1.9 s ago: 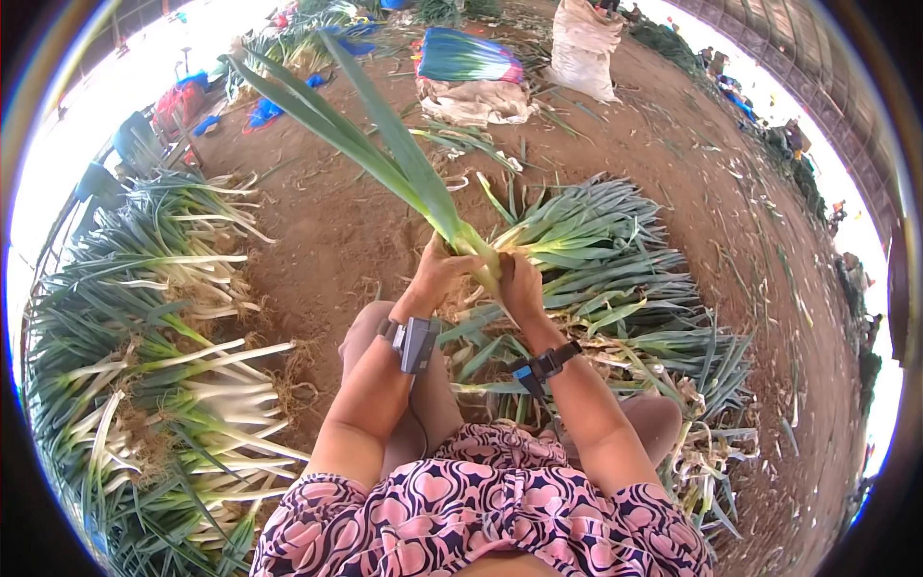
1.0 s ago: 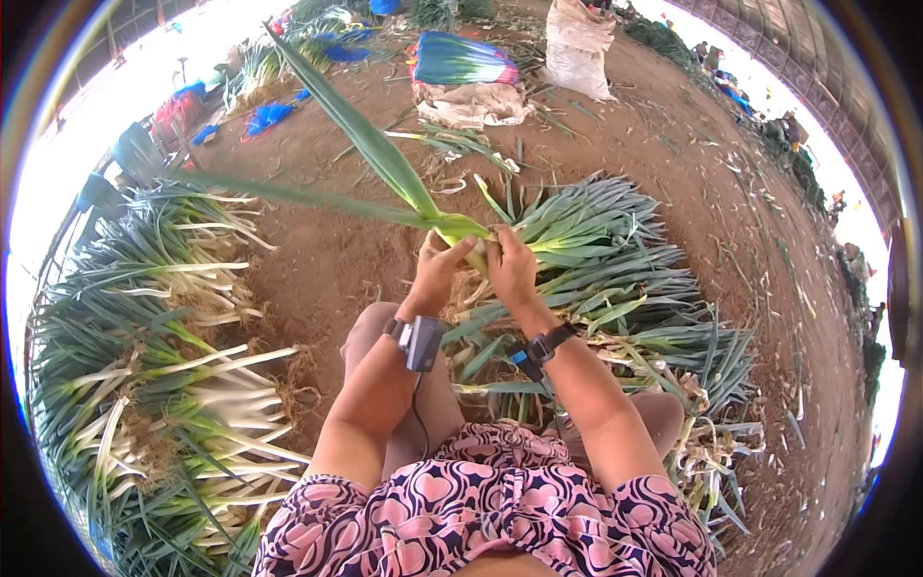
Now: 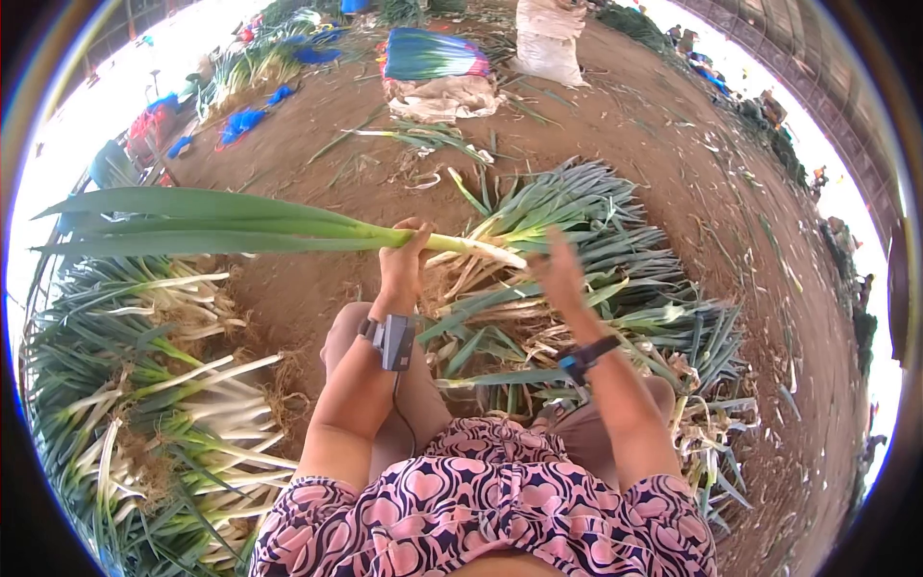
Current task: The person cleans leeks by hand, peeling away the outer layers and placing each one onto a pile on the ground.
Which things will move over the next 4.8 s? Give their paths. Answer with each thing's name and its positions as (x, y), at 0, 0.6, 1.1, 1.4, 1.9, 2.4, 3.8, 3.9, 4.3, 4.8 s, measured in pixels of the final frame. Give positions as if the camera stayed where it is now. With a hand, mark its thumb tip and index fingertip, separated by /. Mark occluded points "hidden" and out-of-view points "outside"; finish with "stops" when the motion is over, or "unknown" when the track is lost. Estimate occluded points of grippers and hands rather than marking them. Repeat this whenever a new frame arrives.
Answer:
leek with green leaves and white stalk: (361, 235) (376, 234) (351, 240) (351, 235) (376, 224) (419, 214) (439, 205) (432, 205) (445, 229) (360, 226)
left hand: (423, 228)/(418, 223) (436, 228)/(432, 231) (382, 213)/(394, 235) (372, 210)/(387, 229) (395, 225)/(410, 244) (462, 223)/(466, 241) (489, 237)/(484, 255) (490, 238)/(481, 258) (486, 254)/(480, 279) (382, 210)/(392, 241)
right hand: (543, 252)/(556, 235) (496, 247)/(500, 251) (642, 256)/(650, 255) (597, 265)/(597, 255) (458, 289)/(460, 283) (490, 283)/(492, 284) (506, 291)/(507, 294) (492, 283)/(492, 285) (524, 282)/(518, 292) (640, 304)/(666, 292)

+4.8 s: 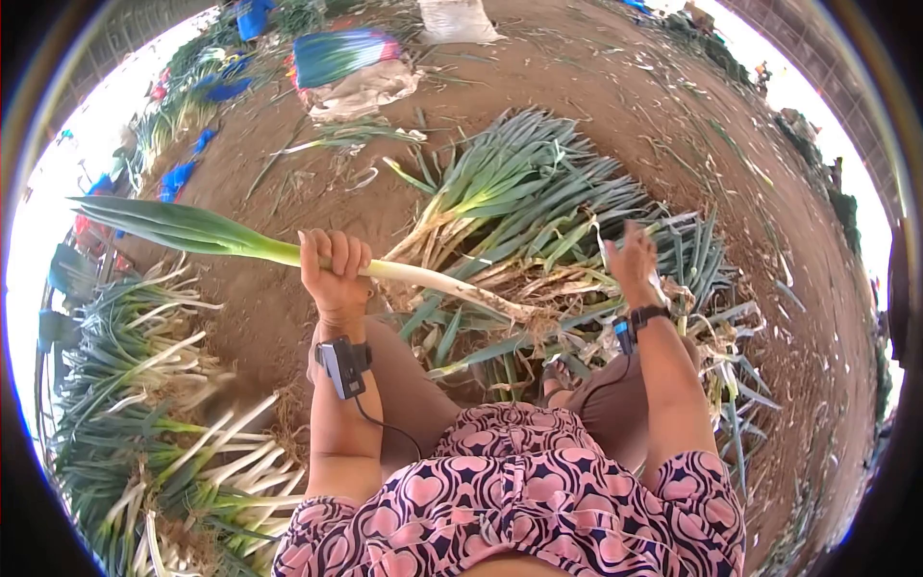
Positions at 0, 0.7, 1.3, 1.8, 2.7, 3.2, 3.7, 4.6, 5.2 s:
leek with green leaves and white stalk: (286, 254) (291, 260) (307, 258) (310, 270) (278, 262) (275, 263) (281, 257) (270, 261) (271, 257)
left hand: (303, 230)/(323, 258) (306, 238)/(323, 266) (323, 235)/(330, 254) (321, 251)/(337, 258) (299, 247)/(305, 259) (291, 244)/(301, 258) (298, 244)/(310, 262) (257, 261)/(296, 266) (276, 242)/(296, 244)
right hand: (609, 241)/(634, 221) (459, 301)/(471, 291) (467, 319)/(478, 315) (585, 229)/(587, 229) (487, 310)/(482, 308) (493, 292)/(492, 294) (480, 336)/(472, 326) (468, 359)/(458, 360) (473, 359)/(463, 358)

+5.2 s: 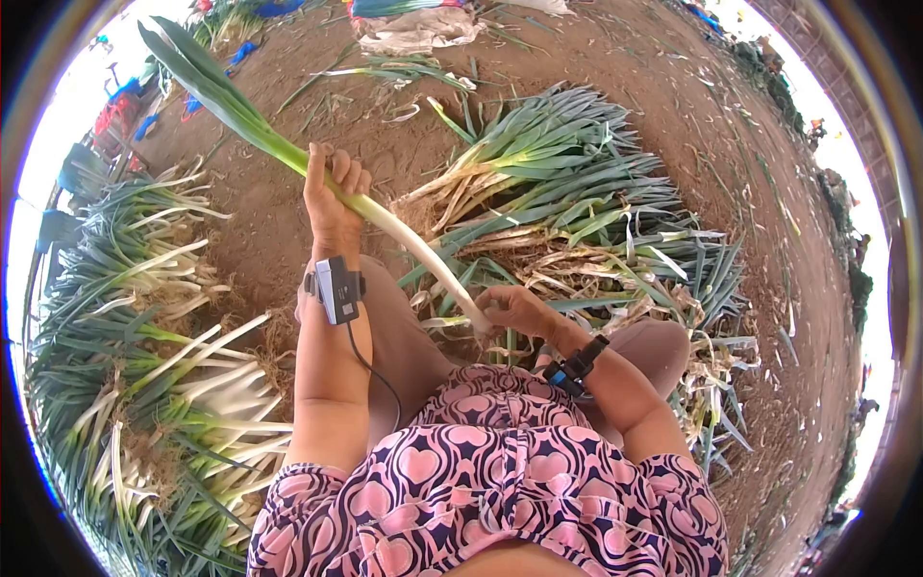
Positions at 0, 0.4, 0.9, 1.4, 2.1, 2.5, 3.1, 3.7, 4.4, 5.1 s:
leek with green leaves and white stalk: (300, 162) (298, 162) (303, 159) (192, 202) hidden hidden hidden hidden hidden hidden
leek with a drooping leaf: hidden hidden hidden hidden hidden hidden hidden (547, 164) (421, 158) (367, 156)
left hand: (311, 145)/(333, 152) (289, 156)/(321, 159) (278, 181)/(299, 174) (172, 199)/(188, 206) (154, 305)/(157, 307) (373, 152)/(380, 155) (446, 183)/(450, 187) (496, 187)/(494, 186) (439, 149)/(434, 148) (330, 124)/(341, 138)
right hand: (488, 314)/(478, 311) (483, 318)/(476, 321) (493, 325)/(482, 321) (488, 270)/(480, 272) (476, 272)/(477, 262) (526, 260)/(535, 262) (534, 236)/(533, 240) (531, 189)/(528, 187) (493, 169)/(487, 181) (724, 241)/(720, 253)

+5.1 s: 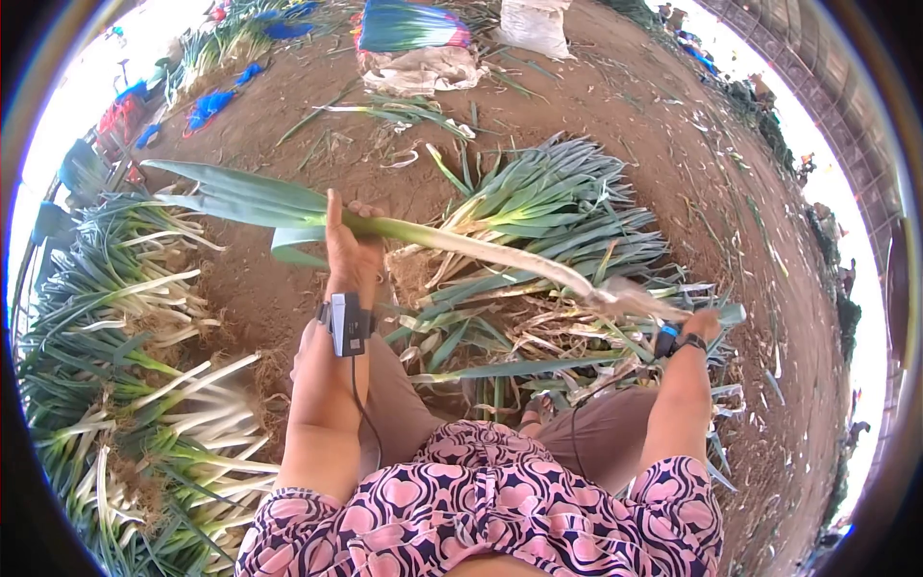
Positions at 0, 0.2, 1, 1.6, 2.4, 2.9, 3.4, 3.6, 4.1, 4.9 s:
leek with a drooping leaf: (368, 226) (330, 229) (324, 234) (330, 230) (341, 224) (342, 221) (338, 227) (338, 231) (359, 225) (341, 221)
left hand: (332, 190)/(342, 204) (288, 200)/(297, 209) (288, 215)/(294, 218) (299, 209)/(299, 214) (321, 203)/(315, 205) (311, 194)/(319, 199) (286, 195)/(299, 197) (275, 197)/(298, 197) (312, 189)/(347, 199) (305, 192)/(320, 194)
right hand: (713, 303)/(708, 314) (731, 325)/(734, 337) (612, 307)/(611, 285) (517, 296)/(522, 290) (506, 319)/(506, 312) (506, 316)/(508, 316) (498, 328)/(497, 331) (498, 335)/(501, 342) (492, 299)/(491, 269) (495, 351)/(497, 353)

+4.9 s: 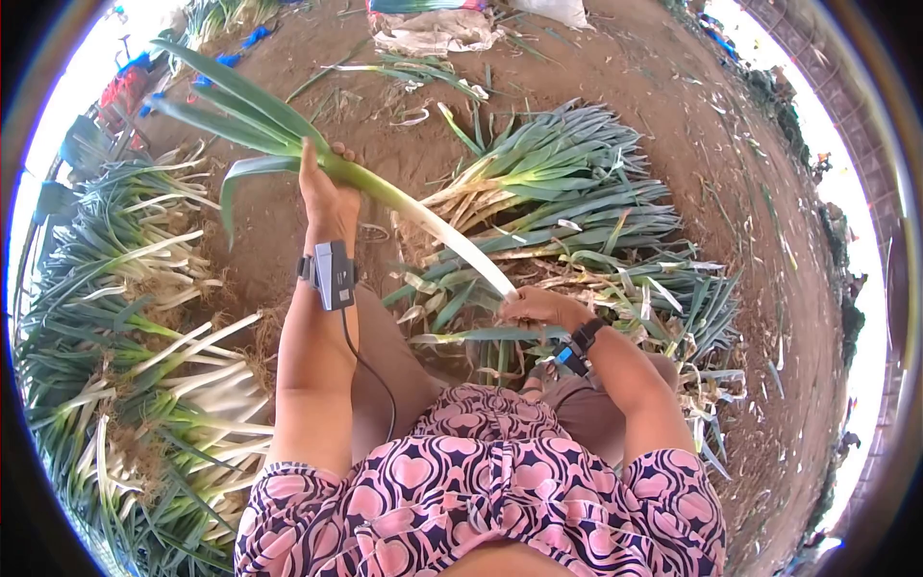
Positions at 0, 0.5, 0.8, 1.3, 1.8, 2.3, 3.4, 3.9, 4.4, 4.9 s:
leek with a drooping leaf: (346, 170) (359, 171) (390, 180) (388, 184) (385, 189) (356, 180) (374, 194) (344, 127) hidden hidden
left hand: (309, 139)/(325, 142) (358, 145)/(350, 140) (395, 157)/(381, 152) (406, 167)/(386, 162) (388, 163)/(380, 161) (328, 140)/(331, 150) (360, 151)/(349, 156) (375, 171)/(356, 154) (36, 295)/(39, 294) (139, 241)/(166, 247)
right hand: (502, 311)/(504, 314) (493, 332)/(498, 331) (439, 256)/(450, 228) (428, 228)/(432, 190) (431, 241)/(435, 204) (475, 288)/(485, 292) (448, 225)/(450, 220) (464, 239)/(456, 249) (459, 235)/(466, 245) (505, 260)/(508, 257)

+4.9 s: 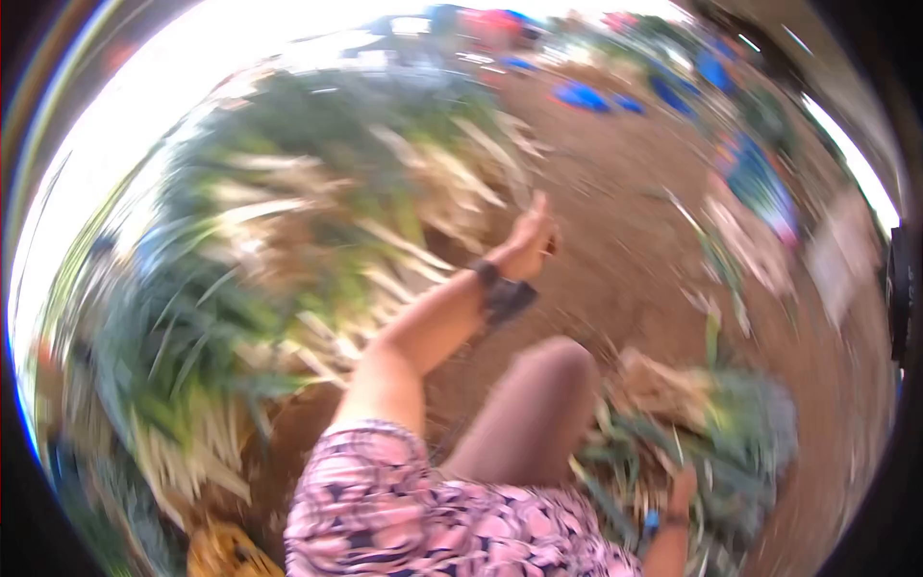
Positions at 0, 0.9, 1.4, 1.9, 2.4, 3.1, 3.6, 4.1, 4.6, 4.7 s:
leek with long upright leaves: hidden hidden (726, 471) (741, 407) (797, 432) (745, 384) (736, 372) (734, 388) (732, 378) (728, 374)
left hand: (539, 194)/(552, 225) (710, 389)/(691, 404) (721, 441)/(712, 439) (724, 414)/(722, 414) (663, 464)/(662, 453) (757, 385)/(757, 373) (743, 390)/(743, 380) (739, 398)/(741, 392) stops
right hand: (671, 462)/(672, 462) (681, 462)/(673, 463) (704, 463)/(707, 467) (732, 423)/(716, 417) (797, 427)/(786, 428) (722, 421)/(723, 421) (704, 419)/(704, 411) (705, 428)/(705, 418) (718, 418)/(718, 416) (716, 417)/(714, 414)

